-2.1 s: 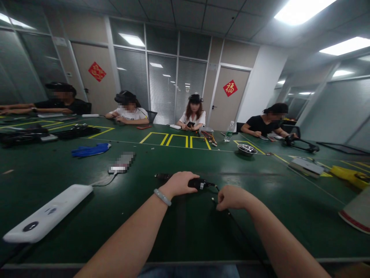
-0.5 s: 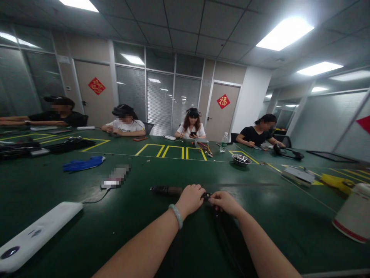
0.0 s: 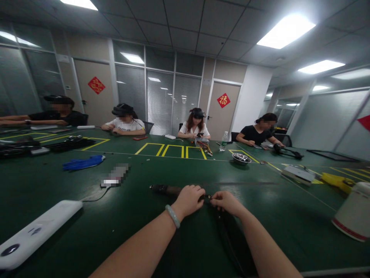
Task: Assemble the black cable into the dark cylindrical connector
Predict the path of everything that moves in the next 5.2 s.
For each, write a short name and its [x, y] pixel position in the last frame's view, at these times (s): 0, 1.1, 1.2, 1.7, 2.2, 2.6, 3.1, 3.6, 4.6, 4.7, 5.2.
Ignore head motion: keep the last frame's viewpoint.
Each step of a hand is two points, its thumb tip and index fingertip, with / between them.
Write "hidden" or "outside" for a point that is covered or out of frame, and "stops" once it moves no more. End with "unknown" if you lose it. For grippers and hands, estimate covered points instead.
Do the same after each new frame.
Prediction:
dark cylindrical connector with black cable: [178, 192] [179, 191] [178, 191] [178, 192] [177, 192] [205, 188] [262, 197] [261, 195] stops
left hand: [204, 200]/[204, 197] [206, 199]/[205, 197] [205, 198]/[205, 197] [205, 198]/[204, 197] [204, 199]/[206, 193] [200, 198]/[202, 181] [200, 201]/[199, 186] [198, 200]/[197, 188] [199, 202]/[200, 189] [199, 202]/[200, 189] unknown
right hand: [212, 202]/[212, 203] [213, 199]/[212, 199] [212, 198]/[211, 199] [211, 197]/[210, 200] [209, 196]/[208, 195] [229, 190]/[230, 191] [294, 225]/[291, 227] [216, 192]/[219, 178] [205, 188]/[208, 175] [229, 183]/[239, 175] [261, 196]/[271, 200]

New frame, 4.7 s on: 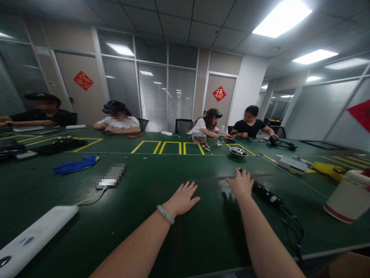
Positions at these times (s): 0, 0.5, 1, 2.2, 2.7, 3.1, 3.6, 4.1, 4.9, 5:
dark cylindrical connector with black cable: [259, 189] [258, 186] [207, 181] [175, 189] [173, 191] stops
right hand: [227, 178]/[237, 169] [258, 189]/[267, 191] [212, 185]/[212, 179] [211, 204]/[217, 205] [210, 218]/[212, 218] [202, 196]/[204, 194] [210, 194]/[209, 193] [207, 194]/[207, 193] [205, 192]/[204, 193] [205, 192]/[203, 192]

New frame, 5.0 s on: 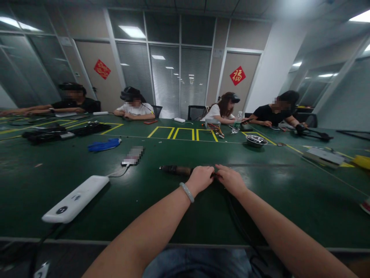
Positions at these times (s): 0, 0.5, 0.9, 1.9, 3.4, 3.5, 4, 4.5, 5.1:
dark cylindrical connector with black cable: [187, 171] [194, 169] [255, 169] [273, 171] [267, 170] [257, 166] [190, 170] [190, 169] [187, 169]
left hand: [213, 177]/[213, 175] [209, 174]/[213, 160] [208, 176]/[206, 161] [206, 182]/[210, 171] [210, 178]/[209, 166] [211, 175]/[209, 163] [203, 160]/[206, 153] [218, 179]/[219, 170] [211, 177]/[212, 173]
right hand: [219, 176]/[216, 176] [223, 171]/[224, 171] [284, 185]/[285, 191] [193, 177]/[187, 170] [267, 170]/[270, 168] [257, 167]/[260, 164] [200, 176]/[198, 168] [234, 187]/[239, 186] [219, 186]/[221, 187]

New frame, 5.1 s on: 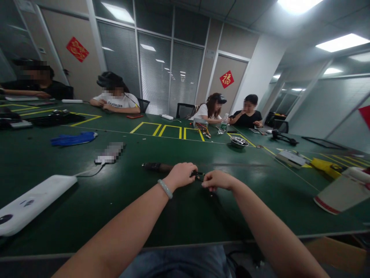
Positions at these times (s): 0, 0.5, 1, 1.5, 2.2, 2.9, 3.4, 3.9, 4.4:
dark cylindrical connector with black cable: [171, 169] [163, 169] [161, 170] [160, 171] [160, 170] [160, 169] [207, 167] [272, 179] [271, 176]
left hand: [195, 177]/[196, 173] [190, 174]/[189, 171] [189, 177]/[189, 174] [189, 177]/[189, 174] [189, 176]/[188, 175] [190, 177]/[191, 172] [190, 174]/[193, 161] [192, 178]/[193, 168] [192, 178]/[194, 168]
right hand: [202, 186]/[205, 187] [198, 176]/[199, 173] [197, 176]/[197, 175] [197, 175]/[196, 175] [195, 176]/[193, 175] [195, 174]/[193, 174] [234, 171]/[233, 172] [294, 199]/[298, 200] [226, 169]/[228, 159]

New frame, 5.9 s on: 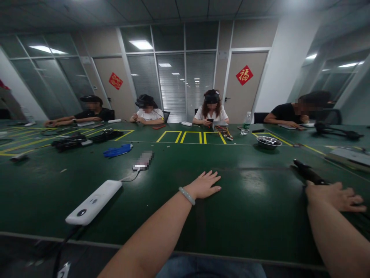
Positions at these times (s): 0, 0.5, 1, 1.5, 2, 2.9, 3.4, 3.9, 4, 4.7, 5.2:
dark cylindrical connector with black cable: [318, 181] [317, 181] [261, 181] [197, 182] [190, 182] stops
right hand: [312, 179]/[339, 182] [322, 184]/[337, 187] unknown

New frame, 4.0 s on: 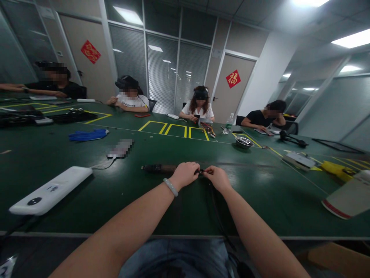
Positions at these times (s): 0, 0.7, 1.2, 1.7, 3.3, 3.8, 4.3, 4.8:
dark cylindrical connector with black cable: [171, 169] [170, 170] [171, 169] [246, 171] [266, 173] stops
left hand: [199, 174]/[198, 172] [198, 174]/[198, 172] [199, 174]/[200, 169] [197, 174]/[199, 162] unknown
right hand: [204, 174]/[205, 174] [204, 174]/[202, 173] [203, 171]/[203, 171] [272, 185]/[273, 188] [183, 174]/[178, 168] [191, 171]/[189, 163] [265, 177]/[280, 180] [263, 177]/[275, 180]

